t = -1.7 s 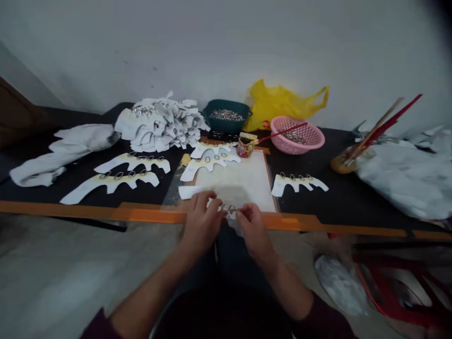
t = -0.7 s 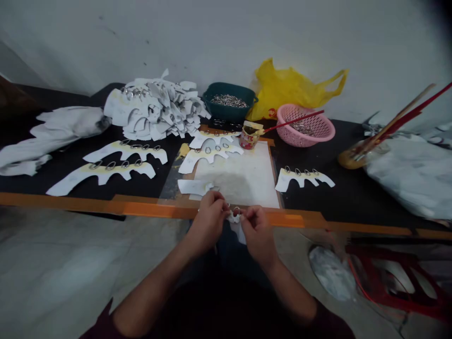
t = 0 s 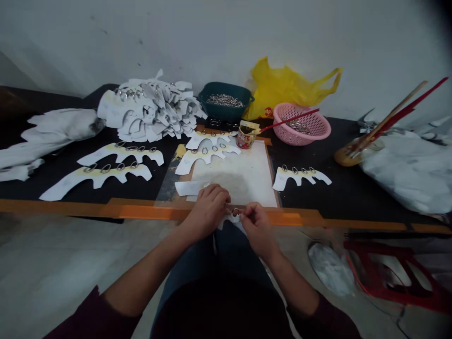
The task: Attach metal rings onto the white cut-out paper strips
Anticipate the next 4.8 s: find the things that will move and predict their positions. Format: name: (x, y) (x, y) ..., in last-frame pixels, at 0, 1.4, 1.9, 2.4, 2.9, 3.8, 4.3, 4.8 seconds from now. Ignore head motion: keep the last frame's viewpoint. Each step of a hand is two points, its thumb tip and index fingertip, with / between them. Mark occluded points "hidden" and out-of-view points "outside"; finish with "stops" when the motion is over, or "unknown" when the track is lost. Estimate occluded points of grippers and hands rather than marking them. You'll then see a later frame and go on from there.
left hand: (227, 208)/(231, 206) (227, 196)/(236, 190) (227, 196)/(235, 188) (229, 194)/(233, 193) (224, 197)/(232, 196) (230, 198)/(232, 199) (232, 197)/(233, 196) (225, 208)/(228, 207)
right hand: (240, 213)/(247, 215) (237, 197)/(232, 195) (236, 196)/(231, 197) (236, 195)/(233, 195) (240, 191)/(235, 196) (243, 198)/(235, 200) (244, 194)/(242, 190) (235, 196)/(237, 196)

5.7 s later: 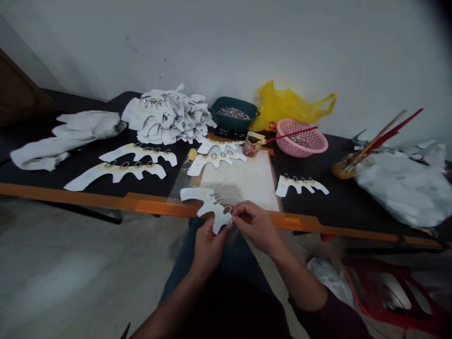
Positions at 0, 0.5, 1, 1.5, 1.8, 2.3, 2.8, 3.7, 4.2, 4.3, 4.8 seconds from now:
white cut-out strip with metal rings: (215, 209) (216, 210) (214, 208) (215, 211) (217, 213) (215, 212) (217, 215) (219, 217) (226, 223) (225, 224) (222, 224)
left hand: (232, 224)/(230, 215) (228, 222)/(228, 213) (224, 218)/(212, 211) (227, 226)/(216, 215) (227, 229)/(216, 217) (225, 223)/(213, 216) (228, 225)/(213, 206) (230, 225)/(215, 209) (232, 234)/(220, 209) (232, 235)/(217, 208) (229, 232)/(216, 212)
right hand: (235, 216)/(233, 219) (233, 217)/(233, 218) (232, 223)/(228, 227) (232, 221)/(236, 218) (229, 222)/(233, 210) (234, 226)/(235, 213) (238, 230)/(237, 217) (238, 232)/(237, 217) (234, 230)/(234, 226) (234, 231)/(233, 227) (230, 230)/(233, 232)

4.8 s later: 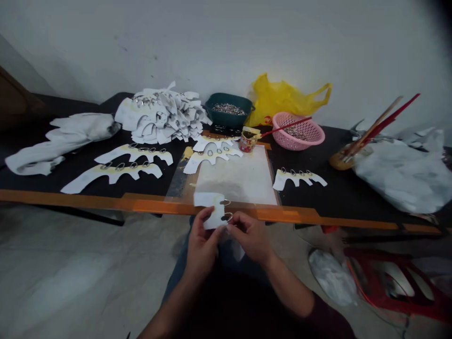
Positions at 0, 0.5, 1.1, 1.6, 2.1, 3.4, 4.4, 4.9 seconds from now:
white cut-out strip with metal rings: (218, 219) (219, 225) (225, 218) (223, 210) (221, 212) (211, 191) hidden hidden
left hand: (226, 227)/(213, 208) (216, 228)/(213, 214) (218, 210)/(234, 220) (216, 202)/(213, 194) (214, 199)/(210, 196) (210, 187)/(205, 185) unknown
right hand: (227, 225)/(230, 228) (226, 236)/(229, 238) (241, 210)/(234, 213) (226, 194)/(222, 195) (213, 194)/(211, 195) (222, 181)/(218, 178) (257, 202)/(252, 203) (287, 208)/(281, 211)

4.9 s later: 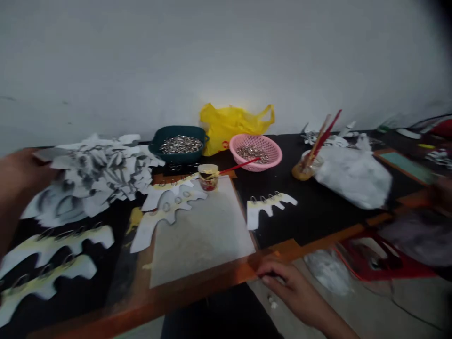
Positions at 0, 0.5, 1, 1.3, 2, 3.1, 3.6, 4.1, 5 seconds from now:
white cut-out strip with metal rings: (41, 283) (41, 283) (37, 293) (36, 285) (188, 251) (193, 266) (197, 257) (198, 258) (197, 251)
right hand: (264, 277)/(259, 280) (273, 235)/(267, 238) (239, 274)/(234, 264) (113, 298)/(104, 288) (223, 242)/(215, 236) (184, 265)/(179, 269) (186, 275)/(185, 280) (195, 290)/(184, 298) (190, 281)/(181, 272)

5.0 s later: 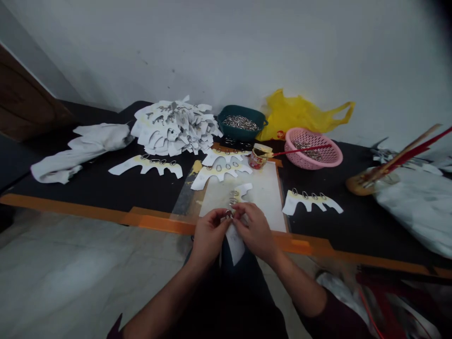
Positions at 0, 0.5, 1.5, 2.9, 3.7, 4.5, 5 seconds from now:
white cut-out strip with metal rings: (233, 209) (230, 210) (227, 216) (216, 225) (227, 213) (230, 230) (227, 235)
left hand: (234, 218)/(230, 212) (231, 220)/(226, 215) (227, 225)/(223, 220) (217, 221)/(212, 205) (222, 212)/(222, 215) (228, 224)/(225, 224) (227, 225)/(224, 225)
right hand: (235, 219)/(232, 208) (233, 221)/(232, 204) (234, 227)/(231, 219) (226, 221)/(221, 222) (235, 216)/(231, 220) (240, 229)/(238, 235) (238, 230)/(235, 236)

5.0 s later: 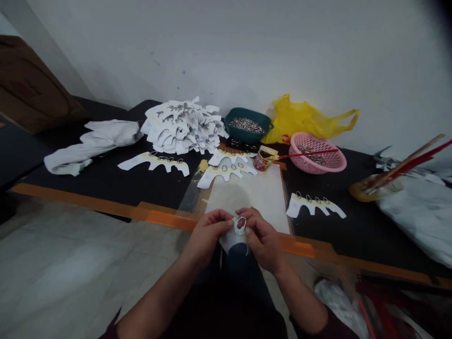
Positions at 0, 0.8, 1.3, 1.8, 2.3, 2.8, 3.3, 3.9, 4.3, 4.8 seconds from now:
white cut-out strip with metal rings: (235, 232) (236, 232) (238, 232) (267, 220) (236, 212) (237, 212) (238, 211) (237, 213) stops
left hand: (235, 222)/(232, 222) (235, 223)/(232, 224) (234, 225)/(230, 228) (261, 213)/(244, 202) (228, 211)/(231, 208) (226, 207)/(225, 195) (218, 196)/(217, 188) (231, 217)/(237, 211) (233, 212)/(236, 213) (230, 213)/(234, 215)
right hand: (246, 228)/(243, 233) (244, 229)/(244, 236) (246, 232)/(243, 238) (275, 210)/(272, 216) (242, 212)/(235, 212) (241, 217)/(235, 216) (240, 217)/(234, 216) stops

